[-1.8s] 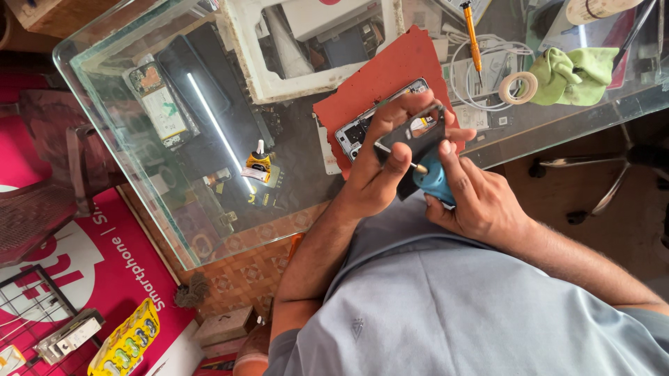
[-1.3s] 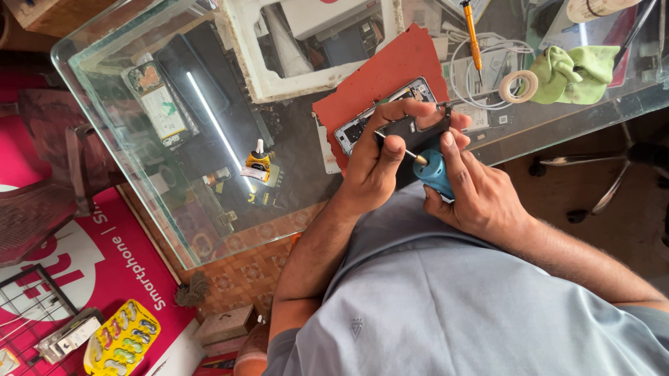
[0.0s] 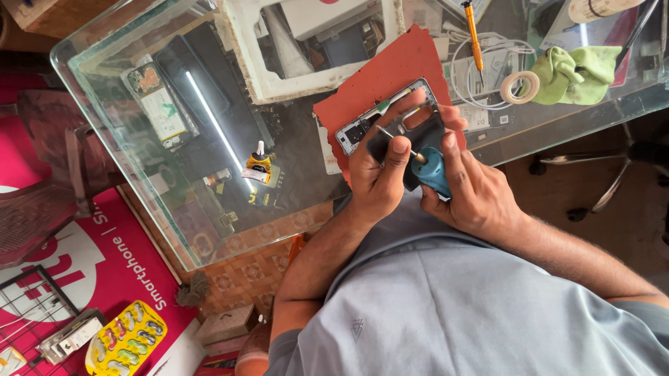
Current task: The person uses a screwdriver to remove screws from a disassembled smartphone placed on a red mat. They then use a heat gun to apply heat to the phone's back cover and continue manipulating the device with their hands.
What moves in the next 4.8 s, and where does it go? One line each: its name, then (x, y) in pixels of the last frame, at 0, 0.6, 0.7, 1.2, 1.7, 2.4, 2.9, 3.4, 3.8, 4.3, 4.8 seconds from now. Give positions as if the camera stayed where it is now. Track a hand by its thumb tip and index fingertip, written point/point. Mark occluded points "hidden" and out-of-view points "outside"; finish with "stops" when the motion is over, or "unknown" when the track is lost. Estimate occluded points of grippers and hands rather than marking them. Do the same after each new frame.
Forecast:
black phone back cover: (410, 138) (401, 141) (399, 140) (398, 141) (394, 141) (395, 139) (389, 138) (387, 139) (387, 139) stops
left hand: (403, 142)/(419, 101) (407, 140)/(408, 110) (406, 142)/(408, 109) (401, 140)/(402, 95) (407, 134)/(403, 105) (408, 138)/(394, 99) (408, 130)/(386, 94) (402, 131)/(384, 97) (401, 129)/(392, 101) (396, 127)/(389, 98) (394, 123)/(392, 99)
right hand: (426, 185)/(454, 132) (428, 182)/(458, 130) (429, 183)/(456, 130) (428, 185)/(447, 129) (427, 180)/(447, 127) (428, 181)/(448, 127) (425, 180)/(445, 126) (424, 183)/(440, 126) (423, 182)/(441, 125) (423, 183)/(442, 128) (424, 178)/(448, 123)

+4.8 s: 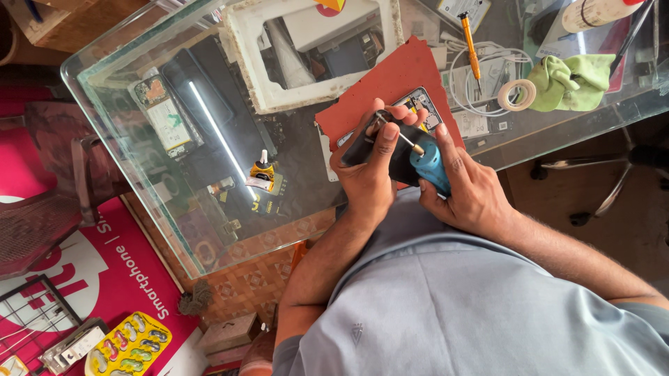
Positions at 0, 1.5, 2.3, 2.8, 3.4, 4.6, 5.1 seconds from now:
black phone back cover: (385, 148) (437, 114) (284, 95) stops
blue rotary glue-removal tool: (432, 168) (510, 120) (470, 181) (460, 198) (461, 201) (464, 196) (528, 140)
left hand: (392, 128)/(391, 105) (400, 156)/(389, 119) (399, 167)/(403, 137) (390, 168)/(389, 160) (402, 176)/(393, 154) (400, 145)/(395, 152) (288, 100)/(223, 83)
right hand: (424, 182)/(445, 127) (513, 118)/(496, 90) (463, 196)/(445, 163) (445, 208)/(436, 185) (442, 210)/(443, 190) (447, 206)/(445, 190) (568, 120)/(525, 97)

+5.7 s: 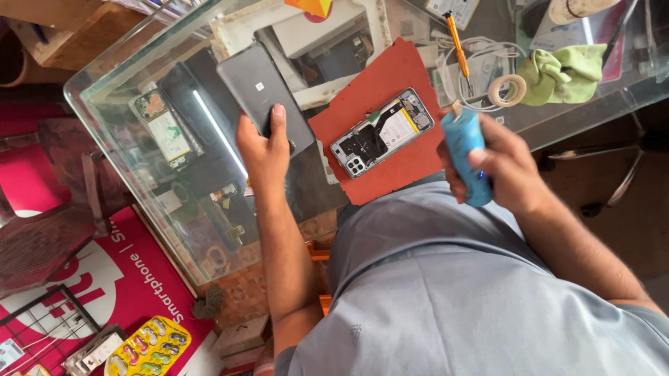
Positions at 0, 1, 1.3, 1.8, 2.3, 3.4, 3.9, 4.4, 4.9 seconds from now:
black phone back cover: (266, 102) (323, 119) (322, 121) (320, 120) (318, 120) (320, 127) (321, 123) (322, 139) (327, 143)
blue rotary glue-removal tool: (467, 157) (433, 172) (432, 172) (431, 170) (432, 171) (420, 168) (416, 162) (410, 164) (410, 159)
left hand: (280, 102)/(268, 95) (373, 133)/(329, 109) (372, 134)/(334, 111) (372, 133)/(339, 113) (370, 134)/(337, 113) (367, 131)/(354, 121) (354, 130)/(341, 117) (353, 121)/(336, 98) (355, 117)/(347, 104)
right hand: (470, 156)/(443, 121) (428, 186)/(432, 143) (428, 185)/(432, 142) (426, 184)/(431, 139) (427, 185)/(433, 139) (416, 183)/(420, 137) (412, 180)/(418, 135) (406, 179)/(412, 133) (406, 177)/(414, 130)

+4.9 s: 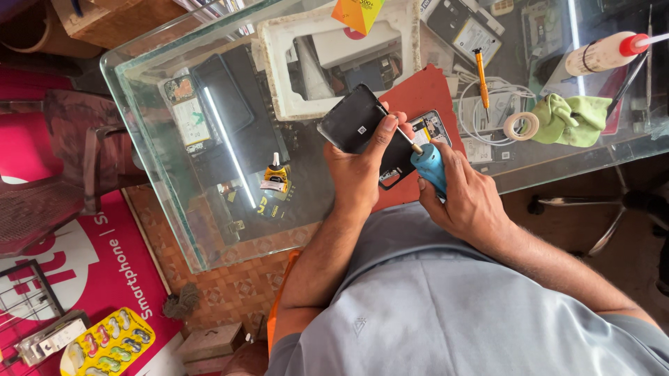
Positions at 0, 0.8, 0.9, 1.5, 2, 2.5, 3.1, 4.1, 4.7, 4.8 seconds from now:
black phone back cover: (366, 136) (369, 139) (368, 138) (367, 139) (366, 137) (319, 139) (325, 141) stops
blue rotary glue-removal tool: (431, 168) (430, 163) (429, 165) (427, 166) (428, 167) (449, 165) (466, 208) (422, 187) (391, 225) (385, 233)
small thin metal blade: hidden hidden hidden hidden hidden hidden hidden (647, 103) (554, 141) (539, 148)
left hand: (392, 119)/(385, 107) (389, 120)/(390, 116) (389, 119)/(389, 117) (385, 120)/(386, 115) (381, 119)/(381, 112) (324, 124)/(299, 110) (402, 200)/(407, 188) (406, 133)/(425, 139) (425, 172)/(426, 189) (433, 180)/(428, 196)
right hand: (423, 184)/(439, 142) (423, 178)/(439, 135) (422, 179)/(438, 136) (422, 181)/(436, 138) (421, 181)/(435, 140) (440, 179)/(448, 143) (450, 218)/(445, 207) (635, 94)/(639, 97) (602, 122)/(609, 114) (516, 161)/(516, 151)

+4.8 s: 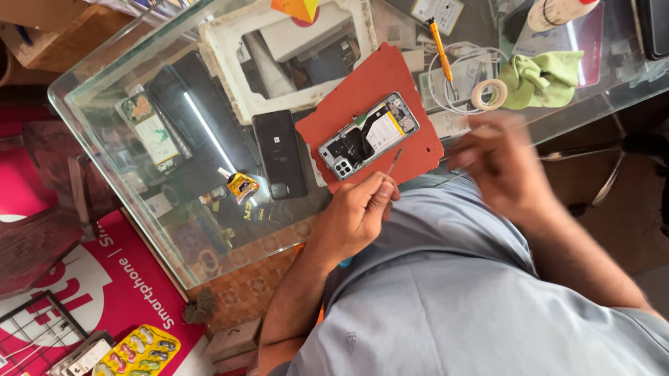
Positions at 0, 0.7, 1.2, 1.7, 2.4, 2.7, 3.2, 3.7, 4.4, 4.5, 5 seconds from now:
black phone back cover: (279, 155) (279, 155) (279, 155) (279, 155) (279, 155) (279, 155) (279, 155) (277, 153) (348, 144) (355, 143) (369, 140)
blue rotary glue-removal tool: (350, 245) hidden hidden hidden (356, 212) (364, 197) (392, 187) (426, 167) (419, 175) (414, 178) (408, 177)
small thin metal blade: (499, 130) (399, 192) (415, 220) (502, 177) hidden hidden hidden hidden hidden hidden hidden
left hand: (390, 184)/(391, 198) (380, 206)/(376, 212) (397, 243)/(382, 251) (382, 236)/(377, 256) (352, 162)/(369, 181) (344, 142)/(365, 153) (353, 137)/(376, 128) (283, 120)/(234, 109) (365, 143)/(349, 101) (371, 141)/(354, 98) (368, 143)/(378, 95)
right hand: (476, 147)/(474, 137) (398, 197)/(391, 186) (419, 213)/(426, 234) (519, 176)/(496, 175) (604, 34)/(611, 13) (620, 30)/(634, 13) (407, 159)/(407, 118) (405, 173)/(415, 143) (417, 192)/(420, 142) (410, 195)/(420, 143) (406, 191)/(410, 141)

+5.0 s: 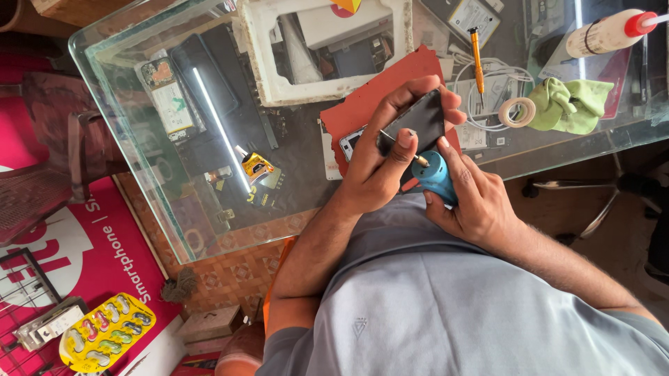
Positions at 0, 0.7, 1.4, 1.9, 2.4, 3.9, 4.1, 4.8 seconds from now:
black phone back cover: (414, 132) (413, 132) (412, 132) (411, 135) (393, 138) (332, 87) (334, 98) (365, 123)
blue rotary glue-removal tool: (436, 178) (434, 177) (433, 177) (434, 177) (443, 166) (429, 196) (449, 180) (477, 150)
left hand: (411, 134)/(426, 89) (400, 137)/(425, 87) (419, 138)/(432, 93) (415, 135)/(426, 93) (393, 116)/(399, 87) (301, 159)/(381, 73) (333, 133)/(362, 59) (407, 119)/(412, 104)
right hand: (429, 192)/(446, 141) (426, 191)/(446, 141) (424, 187)/(444, 139) (427, 188)/(447, 138) (439, 180)/(462, 129) (427, 213)/(432, 161) (441, 199)/(444, 155) (464, 165)/(481, 113)

